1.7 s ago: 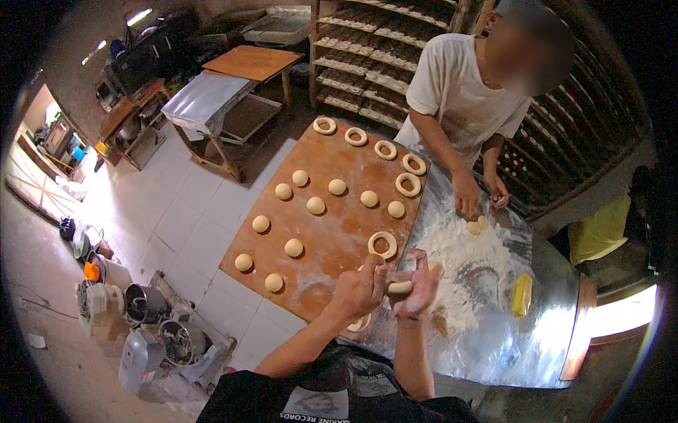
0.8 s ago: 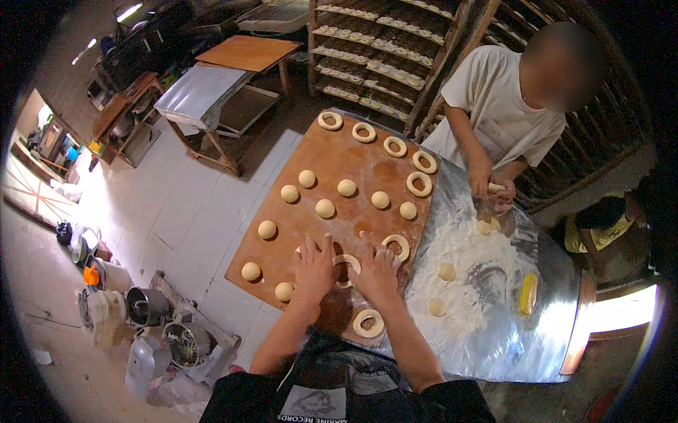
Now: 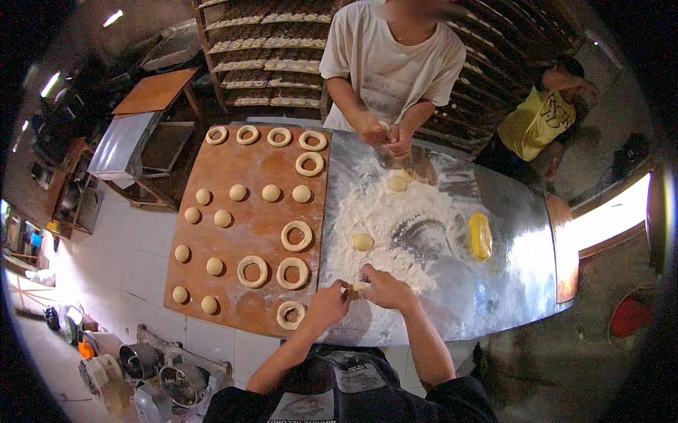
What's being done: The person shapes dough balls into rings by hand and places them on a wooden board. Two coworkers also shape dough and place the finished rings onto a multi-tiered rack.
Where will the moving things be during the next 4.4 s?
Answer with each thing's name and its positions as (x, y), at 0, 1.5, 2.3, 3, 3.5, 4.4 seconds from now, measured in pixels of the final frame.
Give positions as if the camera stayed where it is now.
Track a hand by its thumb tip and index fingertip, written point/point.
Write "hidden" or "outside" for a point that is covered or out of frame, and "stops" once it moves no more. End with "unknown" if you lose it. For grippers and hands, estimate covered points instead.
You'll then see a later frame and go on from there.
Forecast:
dough piece: (359, 287) (408, 301) (309, 307) (244, 293) (244, 304) (245, 306)
left hand: (350, 294)/(346, 286) (372, 283)/(370, 280) (302, 293)/(295, 285) (242, 282)/(245, 278) (242, 307)/(225, 284) (307, 298)/(301, 285)
right hand: (361, 292)/(365, 277) (422, 275)/(388, 264) (311, 290)/(307, 263) (247, 275)/(249, 266) (257, 300)/(261, 268) (368, 237)/(373, 228)

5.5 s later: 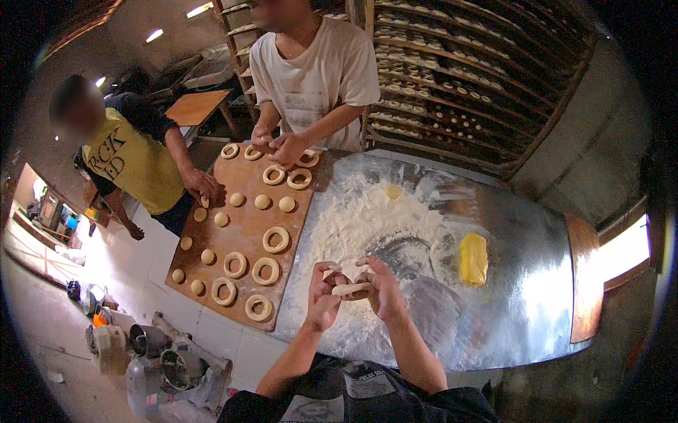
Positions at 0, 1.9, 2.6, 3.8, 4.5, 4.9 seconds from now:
dough piece: (351, 288) (261, 234) (252, 236) (246, 234) stops
dough piece: (209, 257) (209, 257) (209, 257) (373, 280) (364, 278) (359, 277)
dough piece: (198, 287) (198, 287) (198, 287) (344, 275) stops
left hand: (341, 283)/(338, 266) (265, 238)/(261, 228) (250, 245)/(237, 228) (344, 282)/(348, 266) (352, 247)/(349, 227) (341, 276)/(338, 272)
right hand: (371, 262)/(360, 257) (265, 225)/(282, 208) (258, 240)/(273, 219) (377, 285)/(386, 266) (366, 263)/(373, 243) (358, 284)/(366, 275)

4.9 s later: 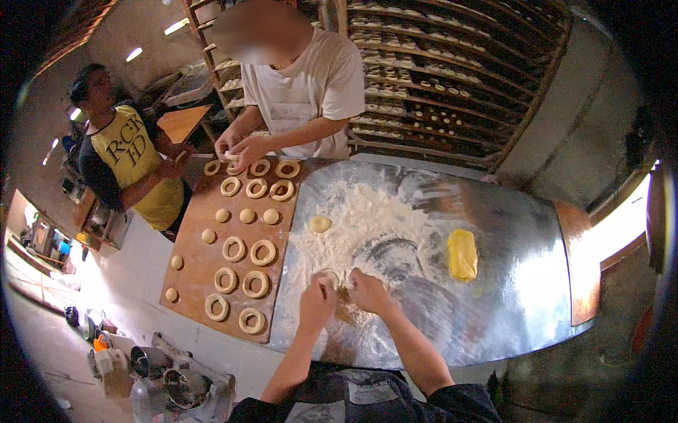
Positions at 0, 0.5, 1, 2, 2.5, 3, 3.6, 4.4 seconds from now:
dough piece: (349, 282) (350, 281) (338, 298) (216, 300) (203, 293) (190, 302) stops
dough piece: (172, 294) (172, 294) (172, 294) (172, 294) (172, 294) (176, 295) (181, 296) (310, 257)
dough piece: (177, 262) (177, 262) (177, 262) (177, 262) (177, 262) (177, 262) (180, 262) (358, 274)
left hand: (330, 283)/(327, 279) (349, 298)/(342, 287) (319, 295)/(314, 274) (207, 291)/(212, 289) (194, 287)/(197, 285) (184, 287)/(171, 278) (190, 296)/(180, 291) (315, 262)/(315, 251)
right hand: (348, 289)/(356, 280) (356, 287)/(362, 261) (349, 284)/(343, 268) (214, 288)/(214, 275) (199, 286)/(204, 267) (198, 281)/(208, 255) (191, 264)/(195, 252) (367, 275)/(373, 265)

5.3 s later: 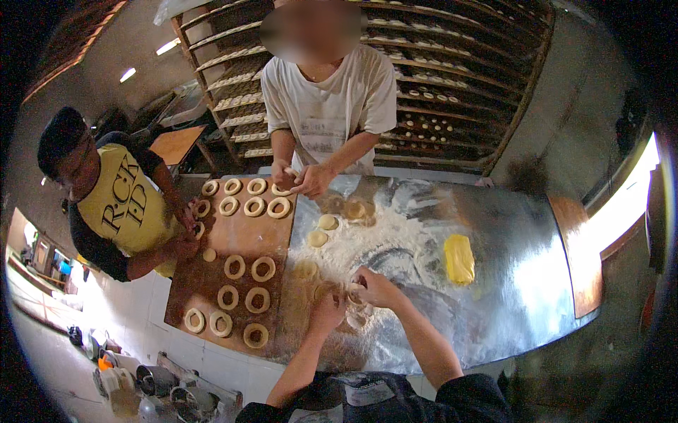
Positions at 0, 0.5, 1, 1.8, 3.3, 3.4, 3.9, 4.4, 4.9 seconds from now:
dough piece: (348, 303) (348, 303) (348, 303) (348, 303) (348, 303) (348, 303) (348, 303) (342, 291) (320, 296)
dough piece: (353, 288) (351, 296) (349, 303) (370, 309) (200, 299) (193, 312) (186, 311) (176, 312) (176, 312)
left hand: (341, 293)/(337, 287) (352, 304)/(346, 293) (344, 307)/(337, 285) (355, 298)/(352, 292) (167, 286)/(170, 288) (165, 287)/(162, 291) (191, 316)/(175, 299) (194, 300)/(189, 290) (305, 305)/(307, 296)
right hand: (355, 292)/(358, 279) (360, 290)/(366, 267) (363, 290)/(357, 280) (381, 289)/(368, 280) (183, 290)/(189, 284) (185, 287)/(192, 273) (193, 306)/(185, 282) (323, 299)/(325, 290) (329, 296)/(341, 288)

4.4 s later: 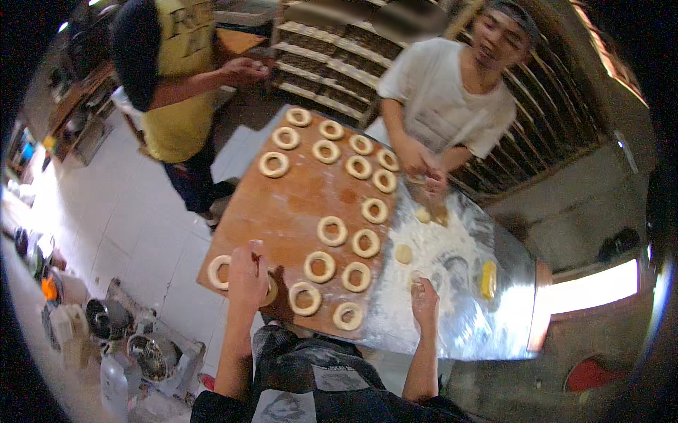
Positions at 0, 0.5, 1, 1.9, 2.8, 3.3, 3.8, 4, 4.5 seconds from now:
dough piece: (417, 280) (395, 280) (428, 294) (441, 304) (322, 263) (282, 250) stops
dough piece: (404, 254) (404, 254) (404, 254) (404, 254) (404, 254) (404, 254) (401, 253) (403, 261) (439, 281)
left hand: (262, 260)/(255, 244) (392, 288)/(390, 279) (427, 298)/(427, 284) (425, 290)/(421, 285) (317, 241)/(305, 232) (265, 258)/(269, 243) (320, 264)/(322, 256) (379, 273)/(378, 263) (431, 287)/(431, 273)
right hand: (410, 286)/(412, 278) (403, 282)/(413, 277) (426, 281)/(436, 263) (450, 285)/(432, 270) (319, 237)/(315, 222) (286, 256)/(301, 221) (398, 252)/(405, 242) (397, 263)/(404, 255) (432, 273)/(445, 252)

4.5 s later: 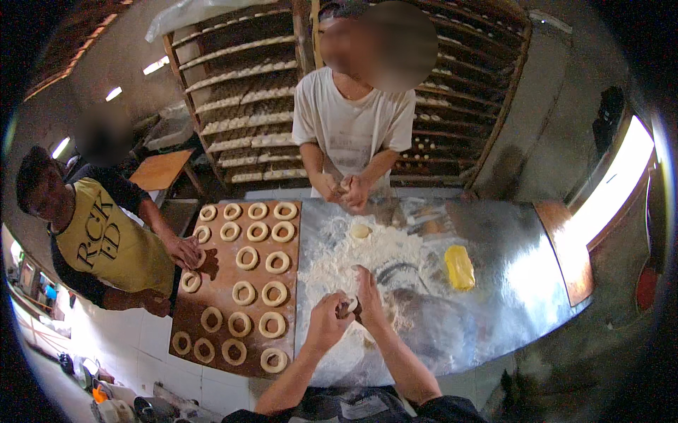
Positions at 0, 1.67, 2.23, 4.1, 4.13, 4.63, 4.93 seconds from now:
dough piece: (351, 305) (210, 311) (186, 315) stops
dough ring: (273, 361) hidden hidden (273, 361) (273, 361) (290, 370) (298, 366)
left hand: (347, 313)/(340, 300) (208, 305)/(210, 303) (185, 298)/(172, 292) (267, 366)/(259, 354) (268, 365)/(260, 355) (283, 362)/(282, 355) (281, 358)/(284, 351)
right hand: (353, 297)/(356, 271) (208, 300)/(211, 292) (195, 295)/(207, 273) (278, 359)/(277, 345) (279, 361)/(278, 351) (295, 352)/(286, 350) (307, 336)/(290, 334)

